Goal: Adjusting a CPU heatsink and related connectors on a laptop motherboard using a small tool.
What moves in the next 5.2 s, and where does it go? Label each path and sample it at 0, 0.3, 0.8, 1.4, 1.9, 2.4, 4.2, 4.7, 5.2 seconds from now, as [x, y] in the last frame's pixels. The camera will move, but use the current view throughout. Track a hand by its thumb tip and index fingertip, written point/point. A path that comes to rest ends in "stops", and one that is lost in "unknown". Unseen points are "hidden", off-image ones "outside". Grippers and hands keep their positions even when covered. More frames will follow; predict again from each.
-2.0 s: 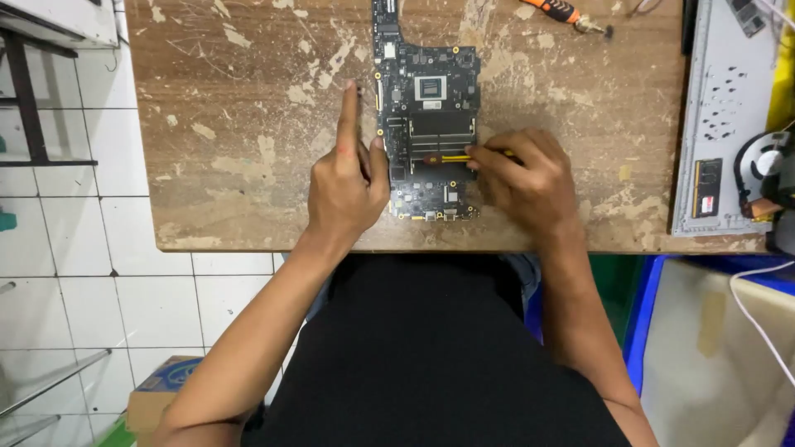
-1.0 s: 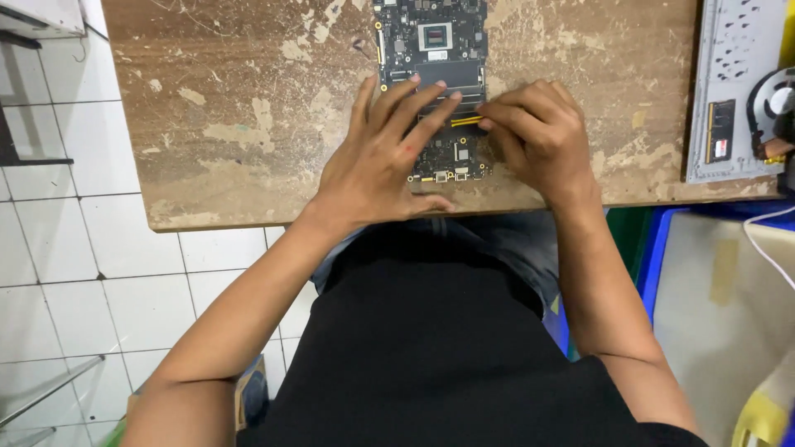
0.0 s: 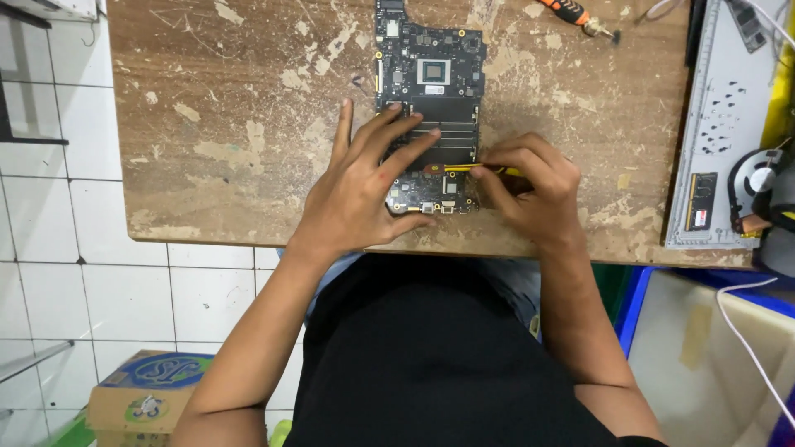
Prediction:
black laptop motherboard: [431, 115] [431, 115] [431, 115] [431, 117] [423, 61] [408, 45] [403, 19] [403, 16] [407, 22]
small yellow-handled brush: [472, 168] [457, 182] [438, 182] [485, 167] [475, 110] [472, 60] [471, 25] stops
left hand: [438, 227]/[437, 133] [437, 221]/[435, 139] [439, 220]/[435, 135] [413, 166]/[378, 112] [367, 86]/[344, 27] [348, 67]/outside unknown
right hand: [472, 163]/[486, 164] [456, 182]/[473, 188] [435, 181]/[452, 193] [452, 176]/[481, 138] [444, 131]/[470, 88] [448, 79]/[463, 42] [458, 26]/outside [460, 27]/outside [464, 34]/[467, 3]

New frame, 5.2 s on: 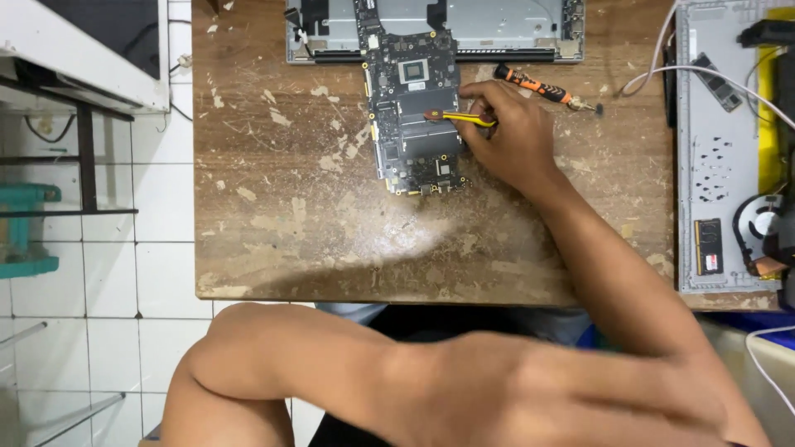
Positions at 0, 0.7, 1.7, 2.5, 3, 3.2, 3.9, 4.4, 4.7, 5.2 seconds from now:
black laptop motherboard: [415, 110] [412, 112] [424, 105] [425, 98] stops
small yellow-handled brush: [467, 117] [468, 116] [487, 120] [486, 116] [479, 130] [474, 134] [482, 123] [460, 133] [483, 120] [493, 122]
left hand: outside [370, 84]/[348, 56] [387, 98]/[399, 80] [421, 131]/[413, 93] [424, 140]/[410, 96] [430, 152]/[413, 97] [443, 155]/[419, 94] [439, 143]/[418, 90] [429, 146]/[407, 91] [432, 148]/[411, 94]
right hand: [461, 118]/[461, 97] [470, 118]/[459, 94] [476, 110]/[472, 102] [462, 119]/[470, 93] [461, 133]/[481, 130] [454, 133]/[480, 130] [469, 119]/[492, 123] [455, 125]/[470, 130] [479, 117]/[493, 119] [481, 119]/[506, 118]

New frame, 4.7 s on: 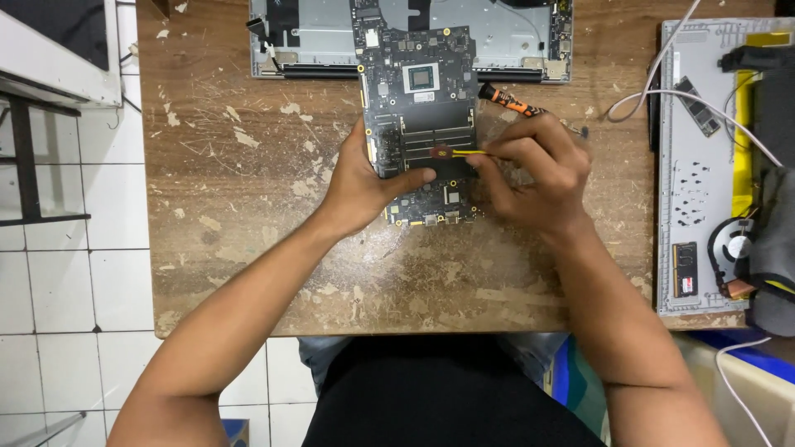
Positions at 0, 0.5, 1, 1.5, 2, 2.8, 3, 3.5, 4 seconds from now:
black laptop motherboard: [422, 123] [419, 125] [416, 121] [421, 126] [426, 132] [431, 138] [432, 142] [435, 145] [443, 153]
small yellow-handled brush: [475, 153] [485, 153] [496, 145] [505, 133] [491, 136] [495, 139] [479, 151] [477, 155] [455, 159]
left hand: [417, 175]/[394, 115] [420, 177]/[398, 119] [414, 174]/[390, 117] [419, 181]/[399, 124] [420, 178]/[401, 129] [424, 179]/[411, 133] [429, 181]/[415, 137] [431, 183]/[417, 139] [435, 190]/[423, 151]
right hand: [471, 150]/[485, 151] [472, 151]/[498, 150] [487, 143]/[513, 146] [502, 131]/[525, 135] [493, 128]/[508, 135] [500, 130]/[521, 140] [484, 141]/[508, 150] [483, 142]/[505, 154] [464, 151]/[483, 164]

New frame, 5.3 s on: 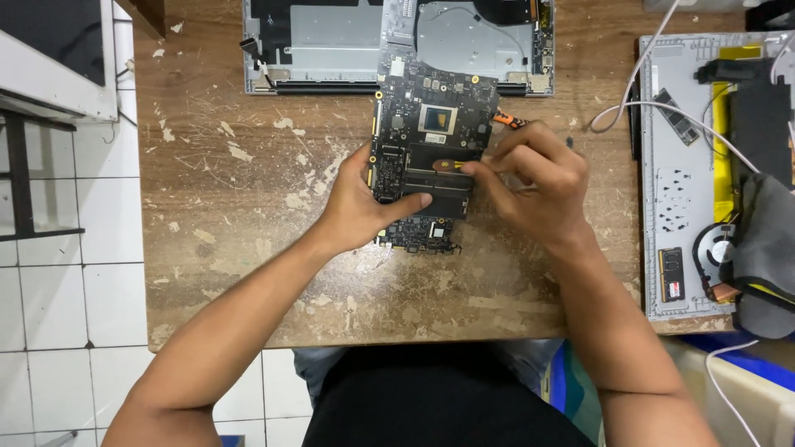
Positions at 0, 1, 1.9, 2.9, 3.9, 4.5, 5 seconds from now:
right hand: [469, 157]/[491, 168] [471, 153]/[491, 168] [451, 157]/[473, 171] [459, 165]/[482, 173] [469, 153]/[495, 166] [479, 155]/[500, 167] [479, 156]/[506, 166]

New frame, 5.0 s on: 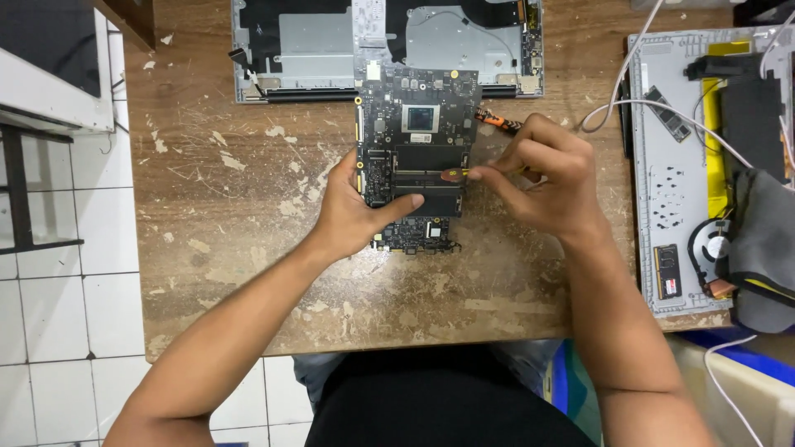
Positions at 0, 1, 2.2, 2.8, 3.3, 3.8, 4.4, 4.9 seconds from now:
black laptop motherboard: [416, 161] [438, 193] [439, 188] [433, 184] [433, 181] [431, 180] [440, 189] [438, 189]
small yellow-handled brush: [468, 174] [466, 155] [474, 150] [476, 145] [477, 145] [468, 158] [464, 161] [470, 151]
left hand: [413, 202]/[399, 160] [420, 229]/[427, 185] [420, 223]/[423, 184] [418, 216]/[416, 175] [419, 217]/[419, 177] [418, 222]/[420, 182] stops
right hand: [471, 160]/[499, 170] [470, 151]/[492, 159] [482, 144]/[504, 154] [488, 139]/[512, 156] [487, 140]/[509, 153] [478, 149]/[498, 161] [470, 155]/[491, 168] [479, 149]/[498, 162]

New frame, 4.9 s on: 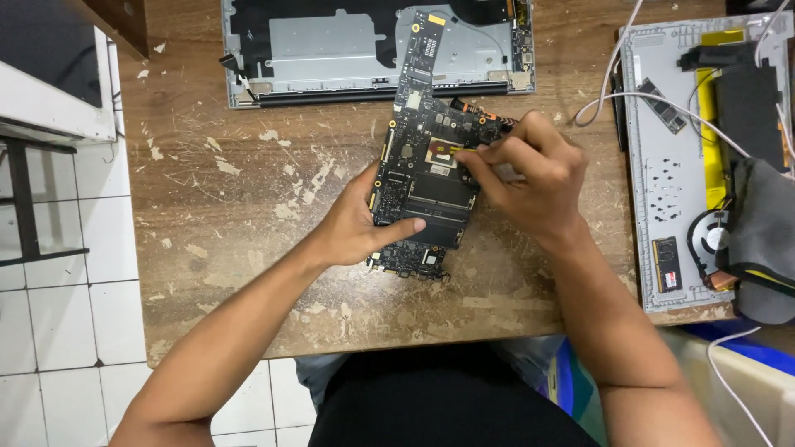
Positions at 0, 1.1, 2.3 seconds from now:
small yellow-handled brush: [461, 149] [454, 144] [447, 162]
right hand: [470, 146]/[490, 159] [464, 140]/[486, 152] [452, 156]/[474, 170]

